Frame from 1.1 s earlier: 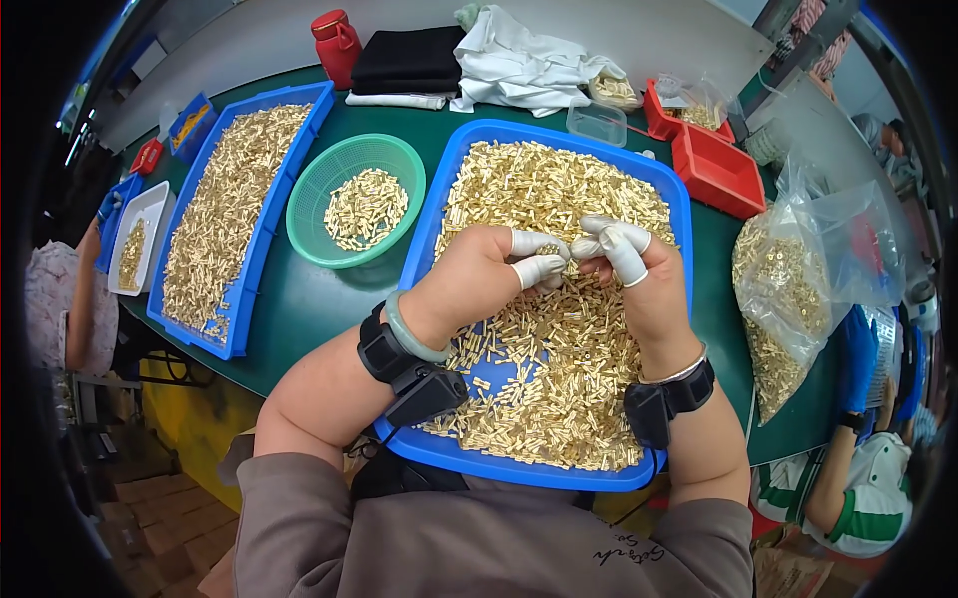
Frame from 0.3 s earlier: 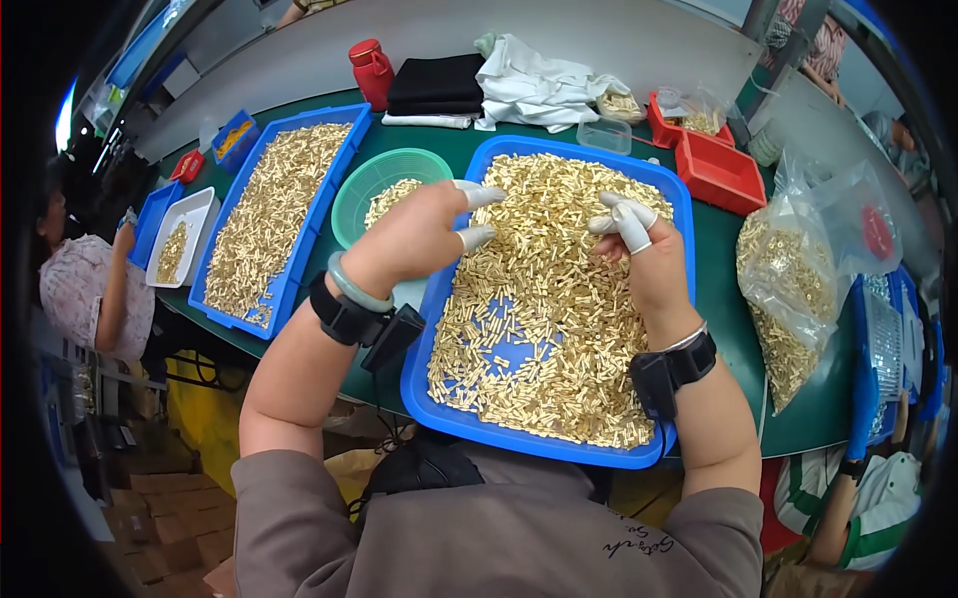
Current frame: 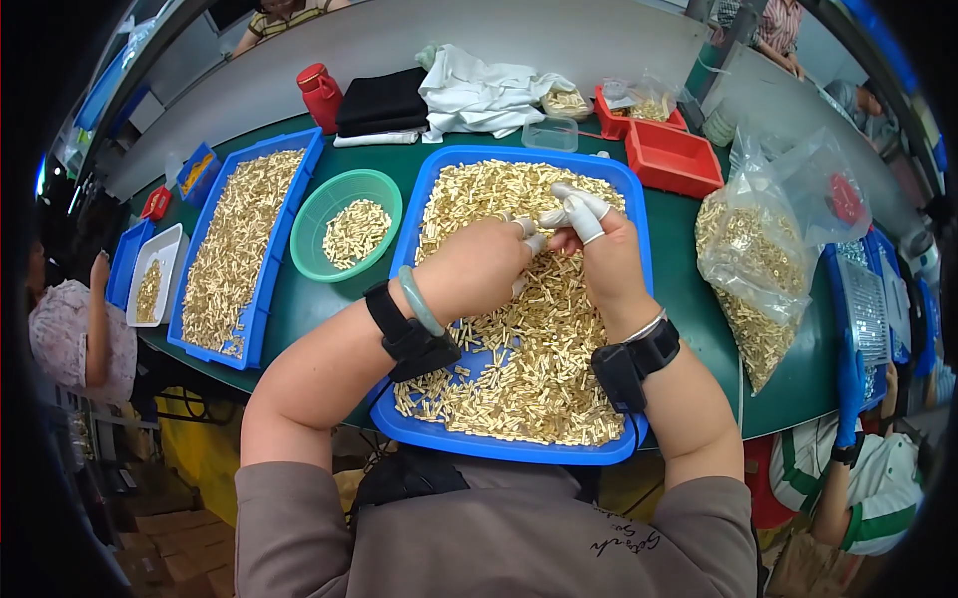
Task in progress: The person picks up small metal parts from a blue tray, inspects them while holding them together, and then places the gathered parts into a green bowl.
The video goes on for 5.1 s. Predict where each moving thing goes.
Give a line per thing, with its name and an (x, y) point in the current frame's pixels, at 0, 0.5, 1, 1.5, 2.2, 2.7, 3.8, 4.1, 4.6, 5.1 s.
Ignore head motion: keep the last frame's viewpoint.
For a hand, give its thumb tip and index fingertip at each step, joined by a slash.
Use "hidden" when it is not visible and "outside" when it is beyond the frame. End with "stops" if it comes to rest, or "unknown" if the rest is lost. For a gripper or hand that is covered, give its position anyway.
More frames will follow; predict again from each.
second bunch of small brass parts: hidden hidden hidden (495, 229) (517, 237) (510, 248) (513, 251) (509, 252) (503, 253) (524, 263)
left hand: (513, 271)/(525, 251) (541, 262)/(536, 254) (542, 247)/(548, 244) (491, 216)/(501, 223) (511, 248)/(522, 249) (512, 258)/(523, 269) (513, 263)/(525, 278) (511, 265)/(523, 281) (511, 269)/(523, 287) (517, 265)/(530, 275)
right hand: (572, 204)/(554, 190) (567, 209)/(550, 191) (535, 211)/(522, 194) (527, 224)/(522, 206) (528, 260)/(530, 249) (531, 263)/(529, 246) (528, 268)/(515, 236) (525, 274)/(504, 242) (527, 282)/(501, 250) (522, 282)/(508, 237)

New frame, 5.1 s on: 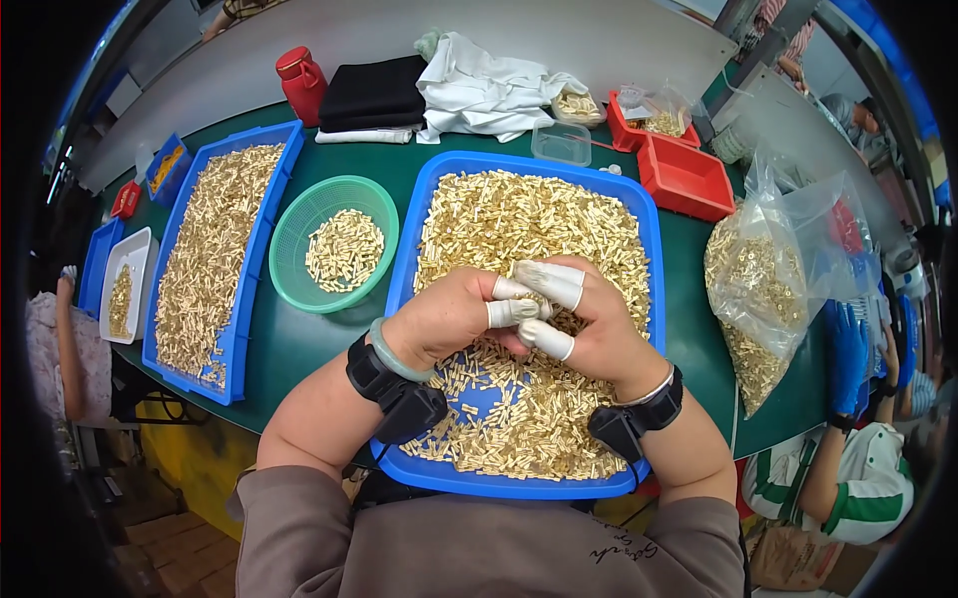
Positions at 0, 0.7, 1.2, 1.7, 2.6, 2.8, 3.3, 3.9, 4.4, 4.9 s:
second bunch of small brass parts: (540, 303) (528, 307) (523, 311) (523, 316) (536, 317) (537, 316) (527, 308) (547, 306) (536, 324) (530, 297)
left hand: (533, 305)/(543, 313) (534, 320)/(549, 325) (535, 323)/(546, 331) (536, 326)/(549, 335) (543, 335)/(553, 325) (543, 332)/(555, 324) (536, 325)/(548, 322) (531, 301)/(545, 295) (540, 324)/(571, 305) (536, 315)/(547, 302)
right hand: (537, 324)/(525, 277) (534, 331)/(527, 292) (531, 338)/(522, 298) (531, 337)/(521, 304) (531, 328)/(534, 270) (534, 324)/(534, 269) (541, 327)/(531, 289) (539, 322)/(540, 284) (543, 319)/(533, 314) (577, 268)/(557, 255)

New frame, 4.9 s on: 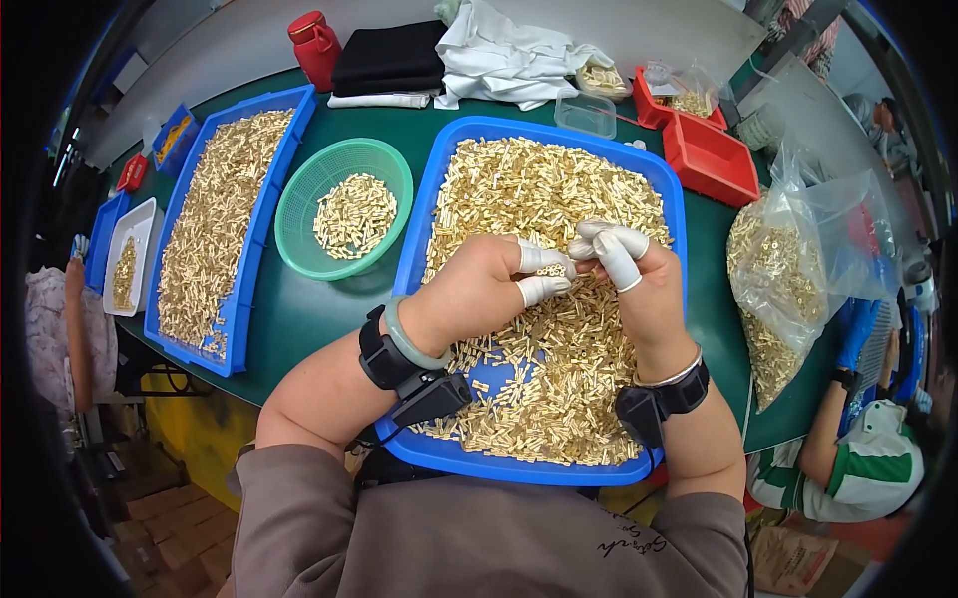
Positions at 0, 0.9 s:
right hand: (603, 242)/(581, 227) (612, 235)/(595, 211)

